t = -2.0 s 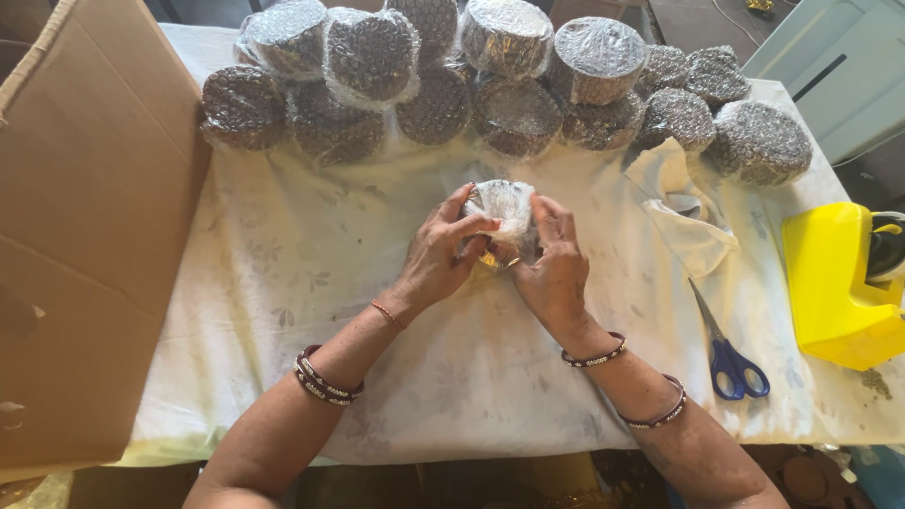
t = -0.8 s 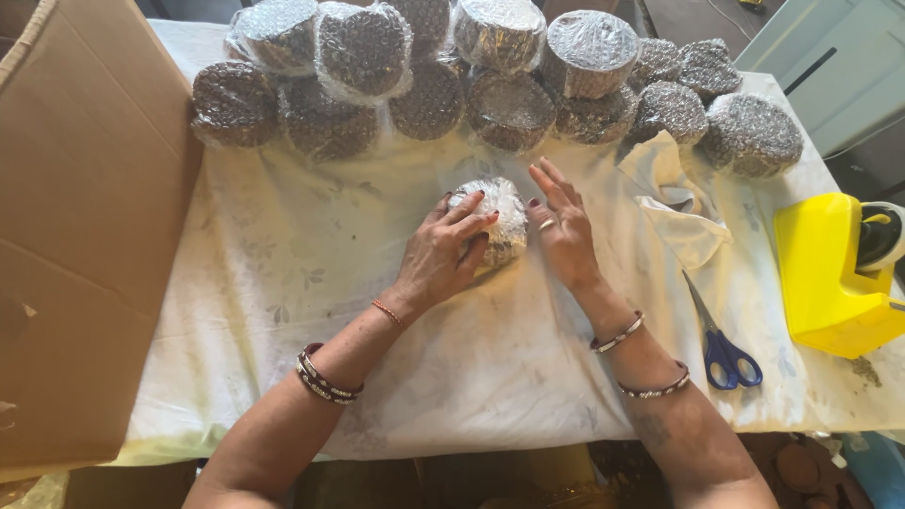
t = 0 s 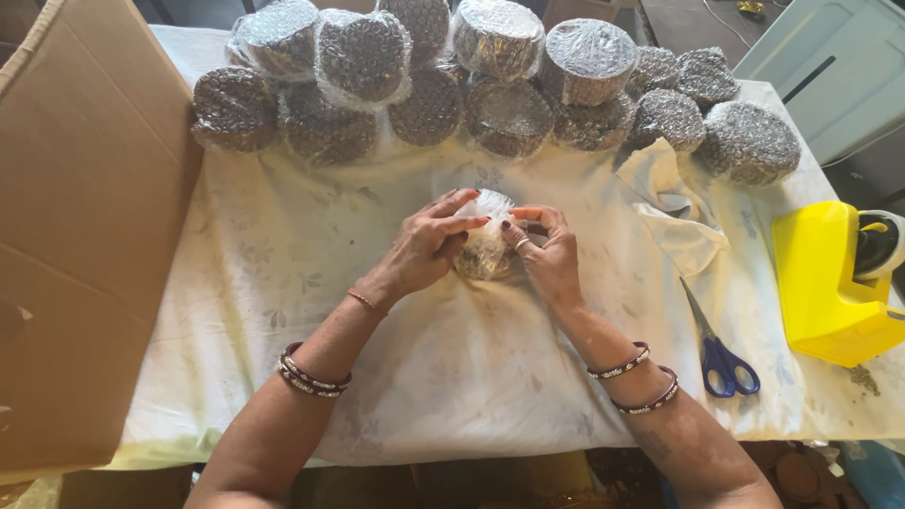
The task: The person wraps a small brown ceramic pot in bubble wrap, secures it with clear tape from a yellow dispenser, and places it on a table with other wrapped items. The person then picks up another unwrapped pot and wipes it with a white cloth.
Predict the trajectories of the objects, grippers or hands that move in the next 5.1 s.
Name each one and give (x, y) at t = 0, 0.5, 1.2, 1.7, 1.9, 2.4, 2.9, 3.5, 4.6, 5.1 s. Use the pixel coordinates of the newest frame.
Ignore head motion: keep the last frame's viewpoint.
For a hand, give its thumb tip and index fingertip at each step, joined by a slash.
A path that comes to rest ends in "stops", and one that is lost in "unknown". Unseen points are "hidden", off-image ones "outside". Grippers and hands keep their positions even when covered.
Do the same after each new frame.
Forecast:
left hand: (462, 239)/(486, 221) (467, 232)/(486, 221) (488, 248)/(491, 224) (465, 225)/(471, 203) (467, 225)/(453, 202) (468, 214)/(466, 208) (470, 220)/(462, 203) (487, 235)/(477, 216) (477, 231)/(473, 220) (475, 229)/(472, 218)
right hand: (505, 226)/(509, 216) (503, 227)/(508, 220) (509, 233)/(505, 217) (504, 227)/(504, 206) (505, 227)/(500, 210) (505, 241)/(495, 227) (511, 239)/(492, 220) (501, 233)/(493, 221) (516, 221)/(512, 209) (764, 263)/(777, 236)

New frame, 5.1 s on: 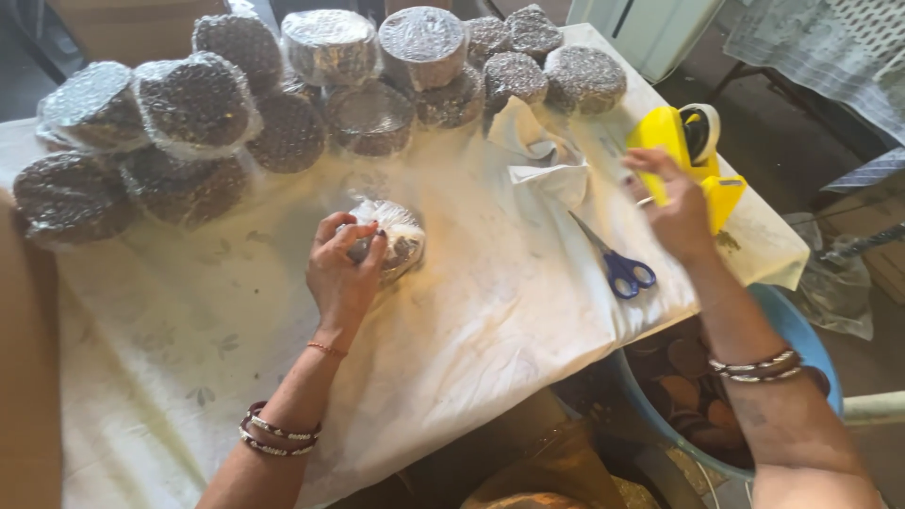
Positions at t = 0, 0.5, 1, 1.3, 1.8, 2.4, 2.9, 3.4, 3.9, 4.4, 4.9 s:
strip of clear tape: hidden hidden (730, 154) (740, 155) (751, 206) (741, 223) (751, 216) (757, 220) (732, 239) (575, 200) (356, 185)
right hand: (630, 181)/(632, 155) (752, 153)/(752, 146) (734, 162)/(733, 165) (759, 158)/(758, 171) (755, 216)/(748, 229) (747, 222)/(745, 220) (752, 215)/(753, 218) (758, 232)/(753, 226) (736, 235)/(739, 244) (582, 209)/(579, 209) (344, 168)/(353, 181)

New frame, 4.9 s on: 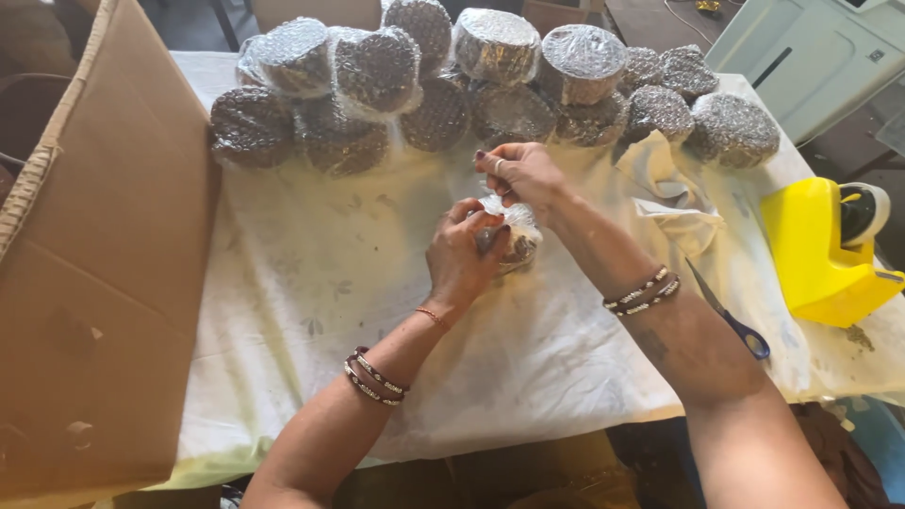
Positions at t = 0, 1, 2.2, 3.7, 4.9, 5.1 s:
strip of clear tape: (485, 175) (512, 208) (495, 211) (509, 238) hidden hidden
left hand: (505, 232)/(496, 221) (503, 231)/(492, 215) (503, 230)/(490, 188) (498, 229)/(490, 204) stops
right hand: (481, 157)/(483, 171) (519, 208)/(524, 222) (504, 208)/(511, 220) (518, 238)/(539, 266) (546, 226)/(540, 231) (549, 209)/(547, 210)

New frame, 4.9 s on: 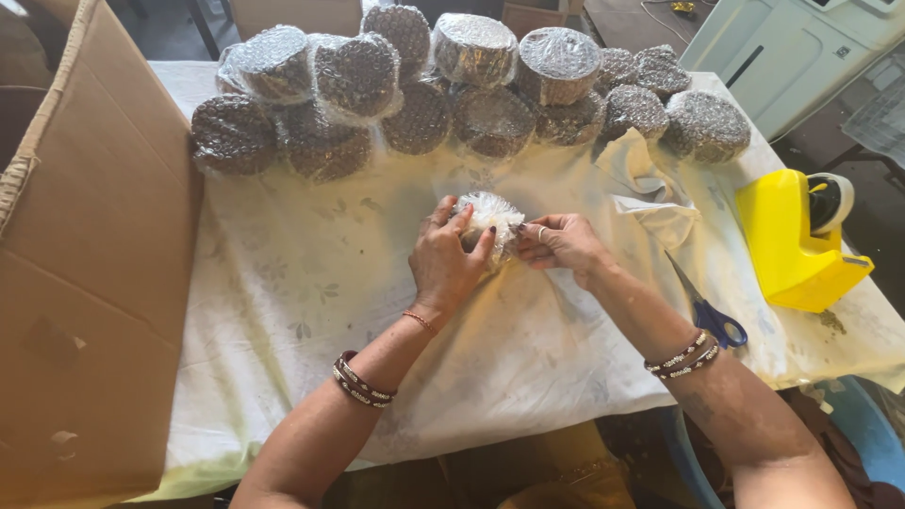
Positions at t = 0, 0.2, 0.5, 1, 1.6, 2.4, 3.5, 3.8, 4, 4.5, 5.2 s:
strip of clear tape: hidden hidden hidden hidden hidden hidden (857, 269) (849, 285) (840, 306) (705, 232) (494, 227)
right hand: (529, 225)/(523, 230) (530, 208)/(528, 210) (514, 220)/(520, 218) (514, 220)/(521, 219) (510, 210)/(514, 210) (787, 224)/(784, 223) (879, 282)/(867, 298) (842, 300)/(832, 309) (850, 303)/(845, 308) (730, 225)/(729, 229) (501, 227)/(510, 247)

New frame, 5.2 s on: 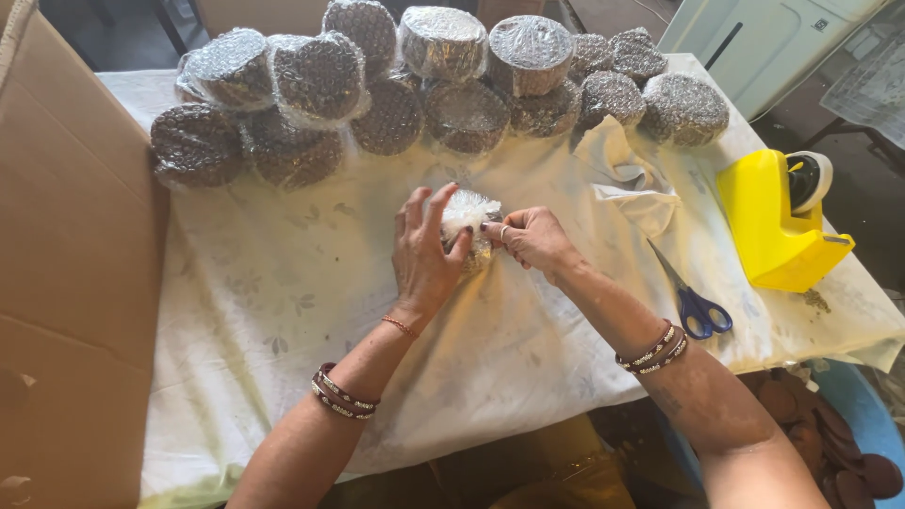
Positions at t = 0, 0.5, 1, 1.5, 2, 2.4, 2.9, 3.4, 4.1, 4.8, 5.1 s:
strip of clear tape: hidden hidden hidden hidden hidden hidden hidden hidden (837, 261) (762, 260) (542, 219)
left hand: (467, 231)/(450, 188) (474, 231)/(470, 221) (471, 229)/(470, 221) (466, 229)/(468, 219) (437, 217)/(433, 201) (457, 229)/(445, 216) (456, 230)/(444, 214) (457, 231)/(445, 215) (459, 231)/(446, 215) stops
right hand: (487, 224)/(496, 243) (486, 230)/(503, 250) (496, 234)/(504, 256) (498, 243)/(510, 255) (499, 240)/(503, 222) (507, 216)/(505, 209) (704, 213)/(706, 207) (826, 222)/(823, 230) (835, 274)/(826, 284) (774, 260)/(770, 260) (551, 216)/(544, 219)

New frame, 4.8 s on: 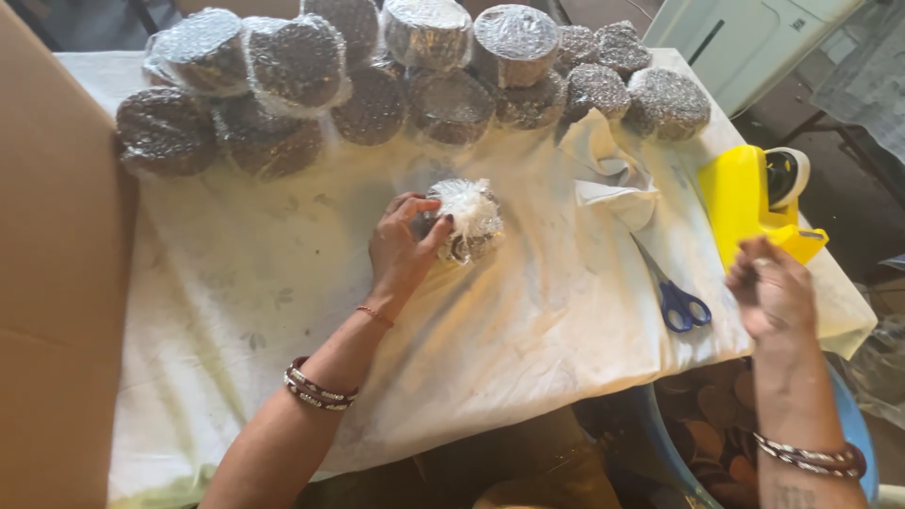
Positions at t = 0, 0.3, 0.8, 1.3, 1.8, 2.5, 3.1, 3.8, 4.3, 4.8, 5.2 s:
strip of clear tape: (742, 247) (528, 207) (456, 213) (466, 220) (474, 228) hidden hidden hidden hidden hidden hidden
left hand: (448, 220)/(433, 205) (450, 221)/(436, 207) (447, 219)/(437, 206) (450, 212)/(439, 208) (451, 216)/(441, 208) (450, 268)/(457, 227) (454, 239)/(439, 205) (465, 248)/(437, 185) (461, 245)/(443, 193) stops
right hand: (753, 247)/(749, 246) (537, 204)/(530, 207) (464, 211)/(475, 228) (474, 225)/(501, 244) (483, 233)/(500, 260) (473, 254)/(476, 247) (466, 243)/(478, 221) (475, 244)/(470, 190) (476, 237)/(477, 190) (776, 201)/(784, 201) (801, 212)/(796, 218)

